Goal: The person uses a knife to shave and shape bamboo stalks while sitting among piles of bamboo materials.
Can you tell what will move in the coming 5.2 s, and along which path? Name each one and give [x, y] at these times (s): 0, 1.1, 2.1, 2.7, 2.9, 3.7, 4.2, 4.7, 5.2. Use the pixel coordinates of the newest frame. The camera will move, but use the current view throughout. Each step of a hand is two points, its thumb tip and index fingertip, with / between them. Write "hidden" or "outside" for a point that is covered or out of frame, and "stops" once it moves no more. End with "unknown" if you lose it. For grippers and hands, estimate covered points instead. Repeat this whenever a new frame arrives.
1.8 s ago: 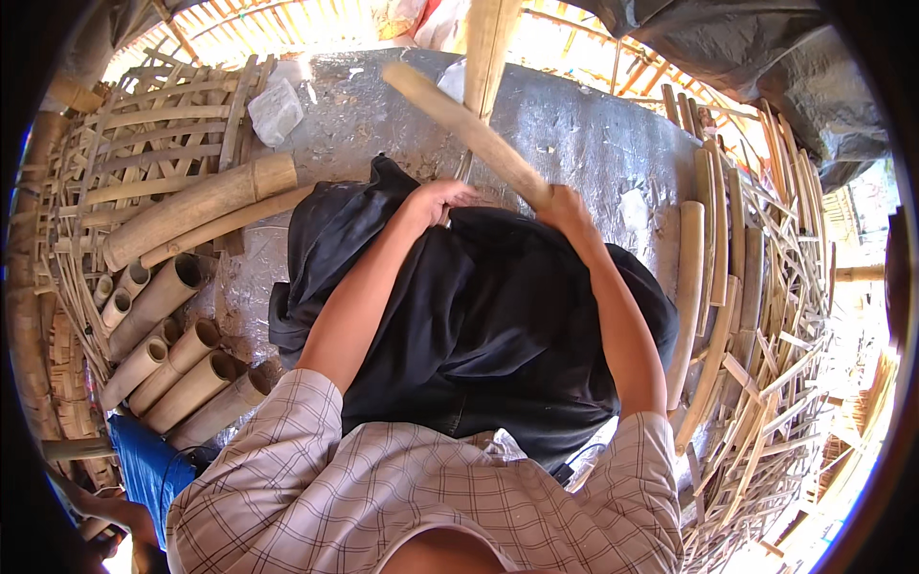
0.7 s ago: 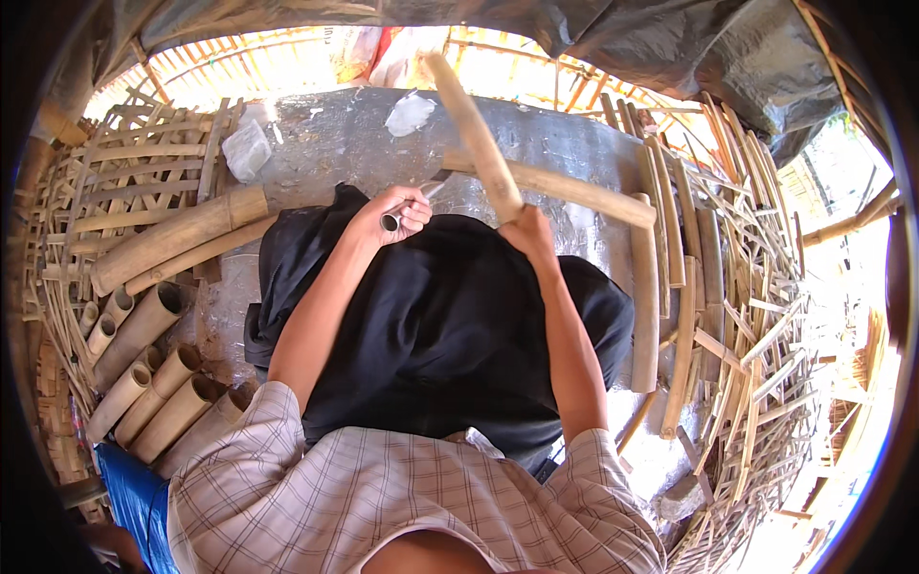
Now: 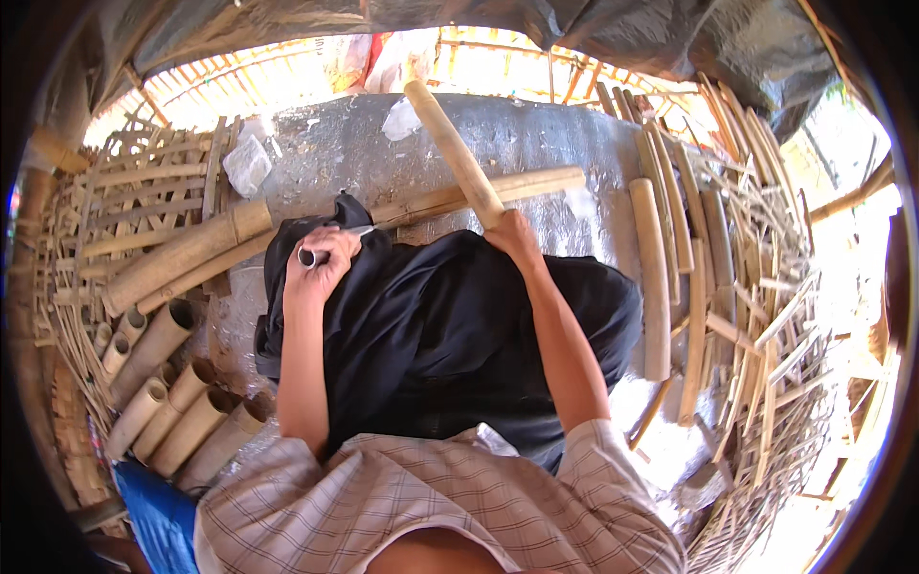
metal-handled knife: [349, 237] [337, 157] [324, 165] [356, 175] [365, 164] [380, 131] [324, 173] [320, 189] [308, 174]
bamboo stick mallet: [457, 158] [619, 97] [634, 72] [504, 162] [520, 162] [529, 140] [500, 161] [497, 162] [486, 167]
hollow bamboo tube with a split: [467, 197] [465, 148] [443, 132] [441, 126] [451, 114] [489, 100] [474, 154] [472, 164] [458, 157]
left hand: [331, 223]/[335, 232] [335, 144]/[336, 147] [329, 142]/[327, 149] [357, 157]/[348, 164] [375, 166]/[361, 172] [381, 173]/[378, 170] [294, 184]/[310, 167] [282, 214]/[290, 204] [288, 190]/[289, 181]
right hand: [488, 229]/[501, 225] [562, 149]/[587, 132] [560, 113]/[577, 102] [505, 208]/[507, 215] [515, 216]/[514, 222] [510, 223]/[516, 214] [496, 237]/[512, 234] [494, 240]/[512, 234] [487, 240]/[504, 234]

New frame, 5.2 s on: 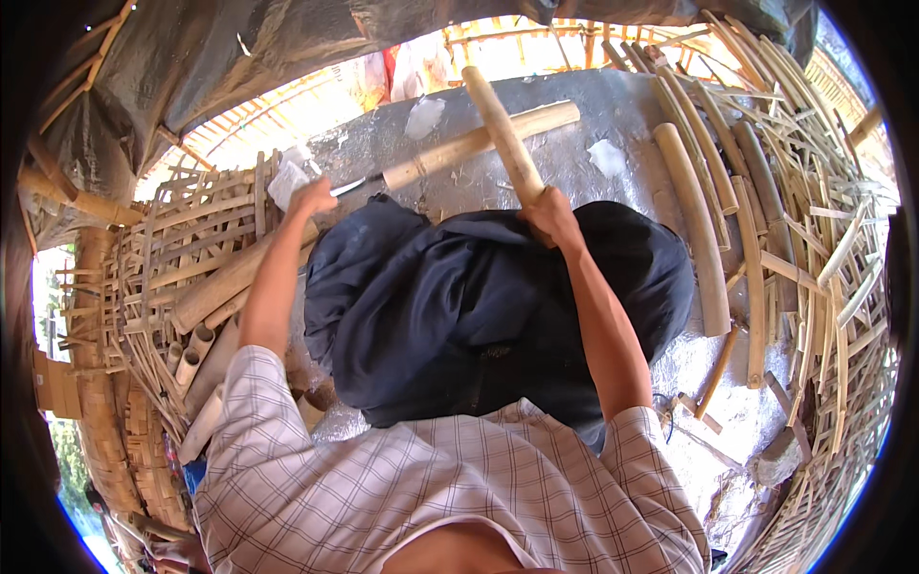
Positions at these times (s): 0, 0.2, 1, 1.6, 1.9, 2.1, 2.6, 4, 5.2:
metal-handled knife: [349, 187] [354, 207] [383, 193] [387, 197] [383, 193] [377, 194] [316, 175] [396, 124] [436, 73]
bamboo stick mallet: [507, 146] [473, 150] [448, 164] [509, 53] [458, 154] [467, 153] [517, 143] [587, 139] [587, 139]
hollow bamboo tube with a split: [477, 142] [478, 143] [487, 143] [477, 137] [491, 127] [489, 130] [484, 126] [484, 126] [497, 68]
left hand: [333, 204]/[333, 197] [344, 216]/[337, 208] [357, 218]/[360, 219] [366, 216]/[366, 211] [370, 213]/[365, 205] [364, 211]/[359, 204] [325, 202]/[322, 205] [419, 139]/[418, 143] [427, 150]/[422, 136]
right hand: [522, 216]/[540, 208] [510, 224]/[528, 209] [506, 224]/[517, 198] [483, 109]/[504, 87] [515, 226]/[522, 207] [524, 217]/[541, 212] [530, 213]/[550, 208] [491, 159]/[483, 136] [484, 83]/[519, 47]

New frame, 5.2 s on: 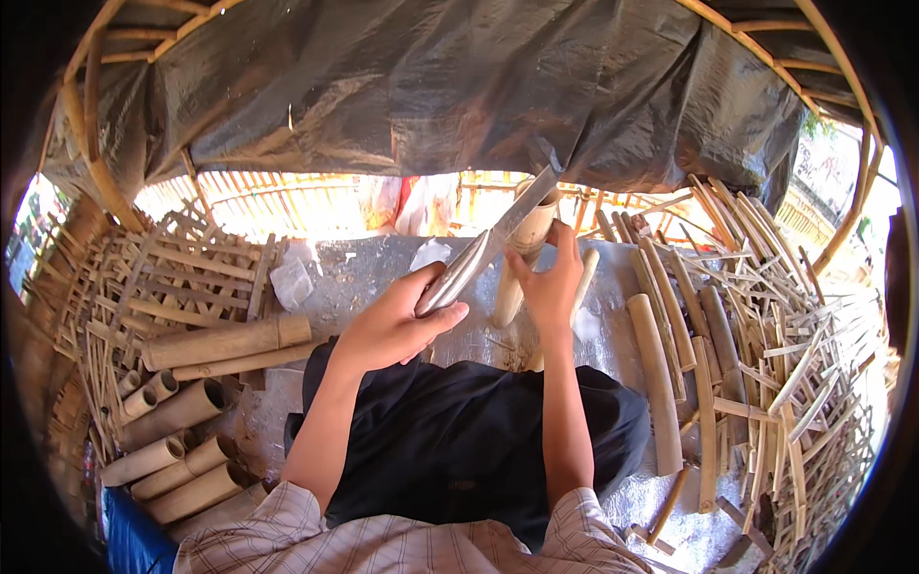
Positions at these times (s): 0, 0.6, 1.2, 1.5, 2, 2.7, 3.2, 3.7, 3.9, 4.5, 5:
metal-handled knife: [485, 245] [484, 225] [506, 275] [479, 230] [472, 230] [460, 235] [459, 237] [465, 239] [467, 237] [468, 245] [468, 266]
left hand: [464, 310]/[458, 295] [472, 292]/[463, 267] [481, 307]/[460, 297] [454, 287]/[444, 293] [449, 286]/[435, 291] [440, 294]/[425, 297] [436, 297]/[419, 298] [452, 297]/[429, 297] [450, 293]/[435, 298] [455, 300]/[436, 313] [452, 324]/[437, 328]
right hand: [507, 253]/[544, 227] [513, 247]/[550, 219] [499, 253]/[535, 220] [503, 249]/[541, 219] [505, 248]/[543, 221] [498, 251]/[536, 222] [496, 250]/[535, 223] [497, 250]/[536, 223] [497, 251]/[537, 224] [506, 247]/[552, 207] [520, 251]/[541, 235]

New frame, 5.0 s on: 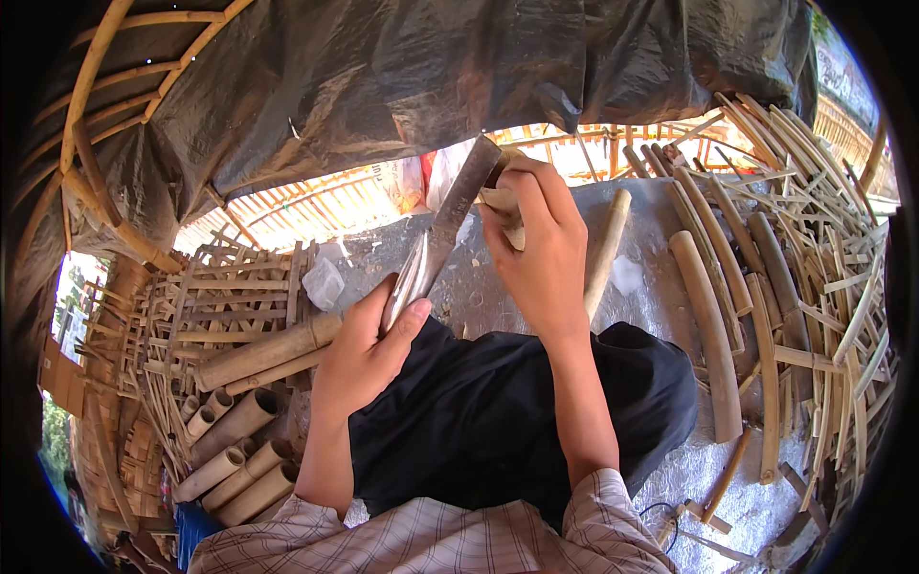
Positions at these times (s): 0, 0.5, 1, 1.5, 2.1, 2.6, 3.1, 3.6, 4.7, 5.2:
metal-handled knife: [438, 238] [445, 252] [452, 265] [431, 264] [409, 251] [416, 187] [402, 147] [387, 136] [438, 154] [446, 219]
bamboo stick mallet: [606, 255] [606, 255] [606, 255] [606, 255] [606, 255] [606, 255] [601, 255] [594, 136] [690, 56] [533, 241]
hollow bamboo tube with a split: [503, 205] [511, 219] [511, 221] [492, 235] [487, 227] [505, 222] [482, 206] [475, 199] [502, 192] [498, 183]
left hand: [425, 305]/[420, 310] [433, 319]/[423, 317] [436, 327]/[415, 316] [415, 328]/[388, 301] [384, 309]/[357, 308] [404, 240]/[376, 268] [413, 182]/[389, 216] [386, 176]/[358, 185] [408, 203]/[406, 209] [428, 254]/[424, 249]
right hand: [494, 210]/[507, 188] [500, 223]/[524, 210] [496, 230]/[514, 208] [482, 239]/[503, 224] [473, 235]/[498, 218] [565, 196]/[591, 180] [564, 300]/[598, 293] [581, 218]/[601, 180] [628, 74]/outside [603, 320]/[614, 275]

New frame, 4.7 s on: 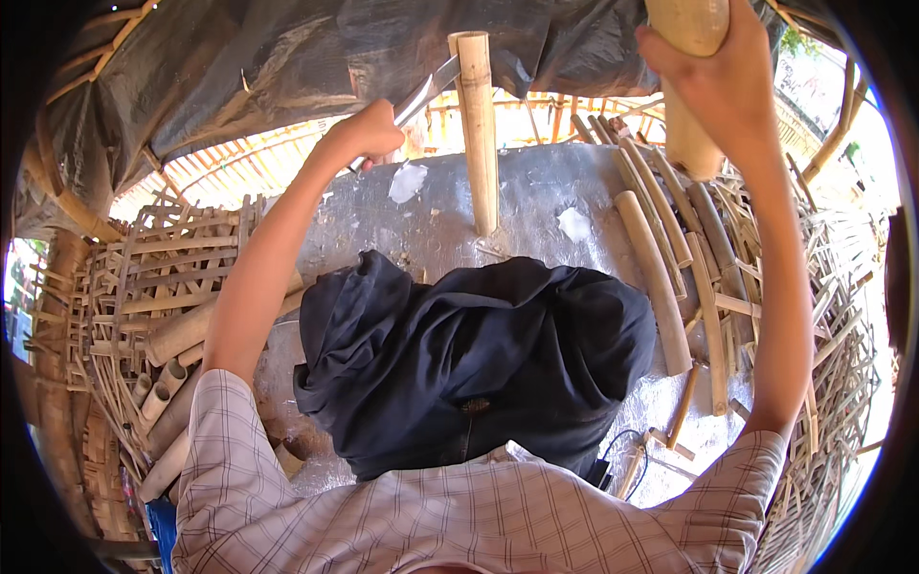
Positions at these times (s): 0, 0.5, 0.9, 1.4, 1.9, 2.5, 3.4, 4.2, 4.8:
metal-handled knife: [421, 98] [416, 161] [427, 147] [413, 157] [414, 179] [484, 285] [493, 365] [474, 303] [432, 207]
bamboo stick mallet: [691, 50] [513, 178] [691, 73] [492, 146] [571, 155] [546, 215] [533, 227] stops
hollow bamboo tube with a split: [478, 136] [469, 130] [475, 136] [475, 154] [476, 146] [575, 264] [546, 330] [535, 275] [476, 141]
left hand: [386, 142]/[383, 148] [397, 194]/[391, 191] [399, 188]/[396, 183] [378, 190]/[382, 173] [396, 225]/[393, 218] [434, 316]/[441, 294] [465, 388]/[461, 378] [429, 321]/[428, 314] [430, 235]/[419, 233]
right hand: [638, 51]/outside [574, 251]/[582, 212] [646, 100]/[674, 44] [563, 260]/[581, 222] [556, 242]/[579, 217] [545, 243]/[553, 230] [571, 327]/[575, 308] [554, 354]/[561, 331] [487, 225]/[506, 187]

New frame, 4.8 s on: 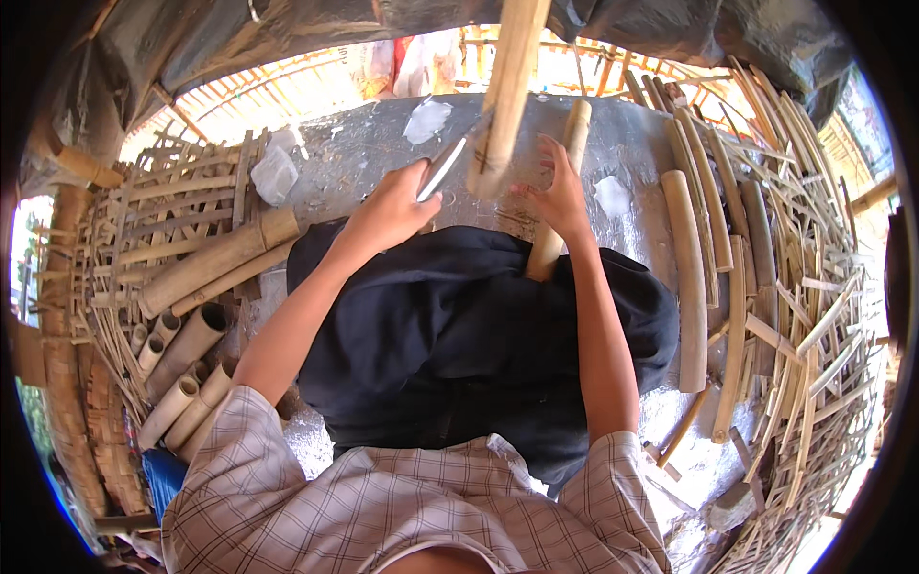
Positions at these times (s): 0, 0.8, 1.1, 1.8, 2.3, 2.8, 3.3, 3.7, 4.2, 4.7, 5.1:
metal-handled knife: [447, 161] [486, 233] [489, 246] [484, 177] [471, 205] [461, 196] [463, 190] [478, 182] [477, 201] [470, 217] [477, 226]
bamboo stick mallet: [566, 179] [566, 179] [566, 179] [566, 179] [566, 179] [566, 179] [549, 182] [613, 148] [535, 190] [527, 188] [628, 141]
hollow bamboo tube with a split: [510, 86] [557, 143] [557, 156] [503, 46] [511, 80] [494, 73] [503, 83] [526, 76] [537, 75] [578, 102] hidden
left hand: [440, 195]/[428, 190] [472, 260]/[467, 245] [479, 276]/[474, 257] [464, 200]/[461, 188] [454, 231]/[451, 215] [439, 221]/[435, 211] [437, 216]/[433, 206] [454, 211]/[452, 201] [463, 229]/[456, 212] [446, 244]/[444, 232] [448, 251]/[445, 239]
right hand: [513, 185]/[541, 144] [556, 98]/[560, 100] [561, 100]/[564, 109] [516, 84]/[542, 57] [496, 100]/[517, 78] [481, 111]/[524, 65] [519, 212]/[559, 197] [580, 180]/[595, 167] [565, 226]/[571, 197] [556, 225]/[564, 194] [611, 151]/[633, 145]

